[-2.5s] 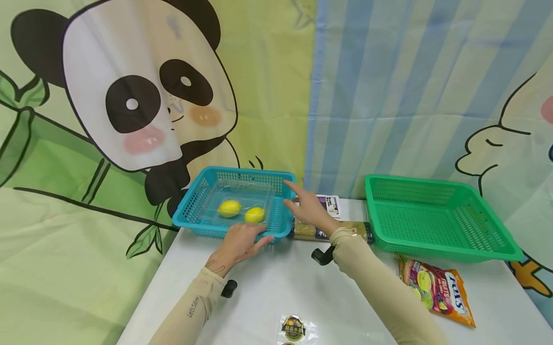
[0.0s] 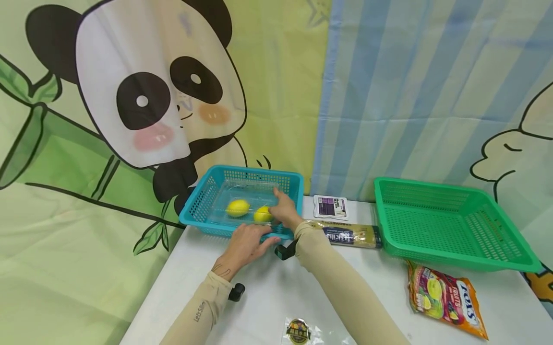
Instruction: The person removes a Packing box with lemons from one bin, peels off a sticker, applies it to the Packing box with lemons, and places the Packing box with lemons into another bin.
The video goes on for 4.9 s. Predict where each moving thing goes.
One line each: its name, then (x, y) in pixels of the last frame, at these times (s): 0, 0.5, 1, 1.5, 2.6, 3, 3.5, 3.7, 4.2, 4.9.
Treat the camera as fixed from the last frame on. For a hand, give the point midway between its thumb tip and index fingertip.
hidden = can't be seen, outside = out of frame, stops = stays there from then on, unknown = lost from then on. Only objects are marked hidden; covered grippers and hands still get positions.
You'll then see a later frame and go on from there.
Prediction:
clear plastic box with two lemons: (248, 202) (248, 200) (249, 189) (261, 180) (312, 188) (328, 204) (341, 224) (342, 232) (344, 254) (341, 273)
right hand: (270, 198) (272, 195) (279, 183) (292, 176) (350, 185) (367, 202) (382, 223) (384, 232) (388, 254) (382, 273)

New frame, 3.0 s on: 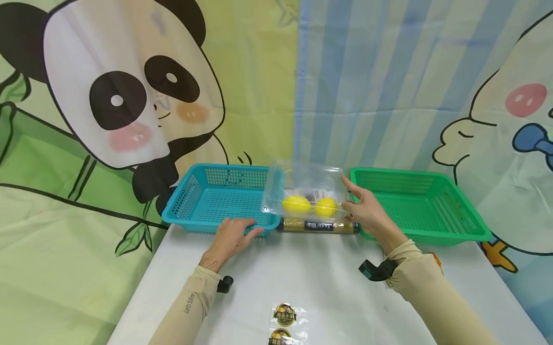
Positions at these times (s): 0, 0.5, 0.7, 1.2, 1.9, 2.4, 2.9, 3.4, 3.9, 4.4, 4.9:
clear plastic box with two lemons: (306, 193) (318, 211) (320, 218) (323, 238) (321, 256) (319, 260) stops
left hand: (257, 229) (257, 228) (258, 228) (257, 227) (257, 227) (257, 227) (257, 226) (255, 238) (265, 272) (273, 283) (278, 289)
right hand: (342, 189) (356, 208) (358, 216) (362, 236) (358, 254) (357, 257) (357, 258) (358, 257) (323, 294) (302, 310) (299, 314)

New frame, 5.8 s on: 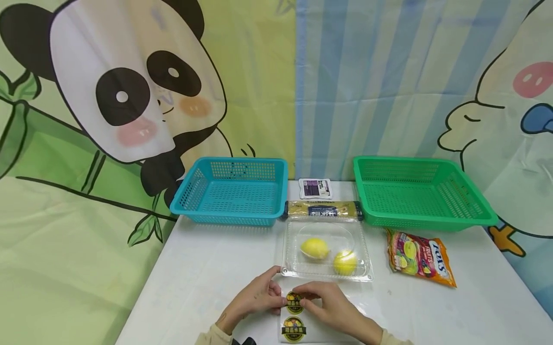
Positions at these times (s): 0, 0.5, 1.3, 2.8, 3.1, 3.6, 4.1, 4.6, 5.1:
round black and gold sticker: (295, 303) (298, 304) (295, 297) (310, 247) (310, 240) (314, 230) (315, 231) (318, 231) (322, 231)
left hand: (287, 289) (286, 286) (286, 287) (304, 252) (308, 241) (309, 238) (306, 237) (308, 236) (313, 235)
right hand: (294, 300) (281, 307) (292, 301) (315, 246) (310, 242) (308, 242) (319, 232) (329, 235) (333, 235)

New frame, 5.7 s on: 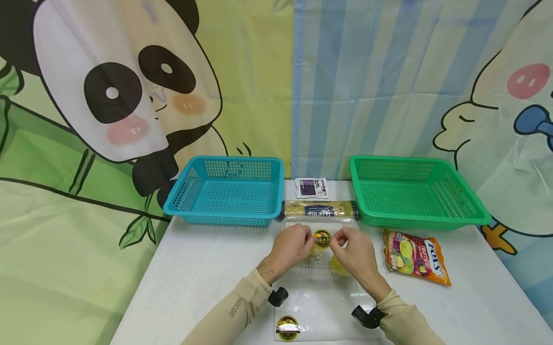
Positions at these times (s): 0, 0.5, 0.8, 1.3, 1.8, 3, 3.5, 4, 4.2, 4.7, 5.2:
left hand: (311, 243) (310, 243) (309, 243) (309, 243) (308, 239) (312, 247) (307, 246) (292, 231) (285, 230) (287, 234) (291, 238)
right hand: (334, 243) (333, 243) (333, 244) (332, 245) (334, 245) (328, 249) (331, 249) (341, 243) (349, 241) (377, 228) (398, 217)

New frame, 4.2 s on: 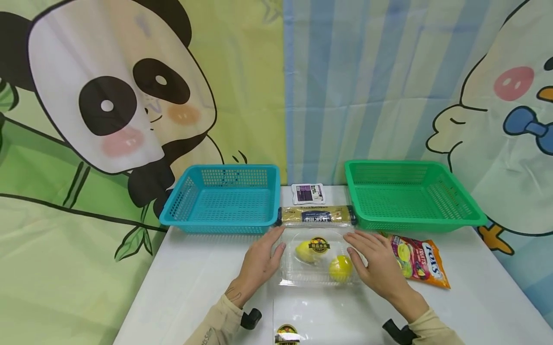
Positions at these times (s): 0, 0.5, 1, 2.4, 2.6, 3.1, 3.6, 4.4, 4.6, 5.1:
clear plastic box with two lemons: (320, 256) (320, 256) (320, 256) (324, 256) (324, 256) (324, 257) (328, 247) (336, 218) (341, 210) (360, 189)
round black and gold sticker: (319, 245) (319, 245) (319, 245) (319, 246) (319, 246) (320, 246) (322, 238) (327, 213) (331, 207) (349, 182)
left hand: (282, 236) (285, 241) (289, 244) (290, 249) (289, 249) (288, 250) (288, 247) (293, 227) (296, 219) (313, 195)
right hand: (346, 246) (373, 232) (394, 220) stops

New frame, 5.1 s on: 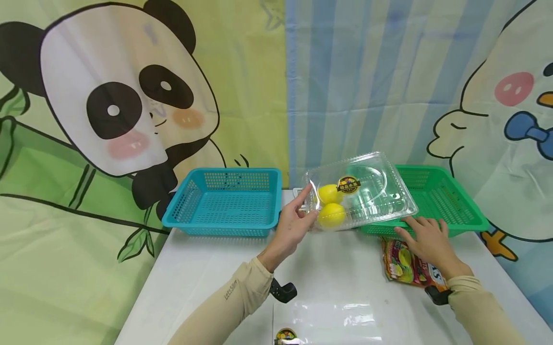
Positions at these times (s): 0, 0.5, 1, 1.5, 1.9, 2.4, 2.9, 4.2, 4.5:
clear plastic box with two lemons: (359, 193) (381, 177) (388, 175) (403, 177) (402, 182) (403, 187) (407, 190) (404, 197) (404, 197)
round black and gold sticker: (348, 185) (369, 169) (379, 167) (396, 169) (397, 175) (398, 178) (405, 182) (402, 191) (402, 191)
left hand: (313, 197) (333, 181) (346, 177) (364, 178) (366, 183) (370, 185) (376, 187) (377, 195) (377, 194)

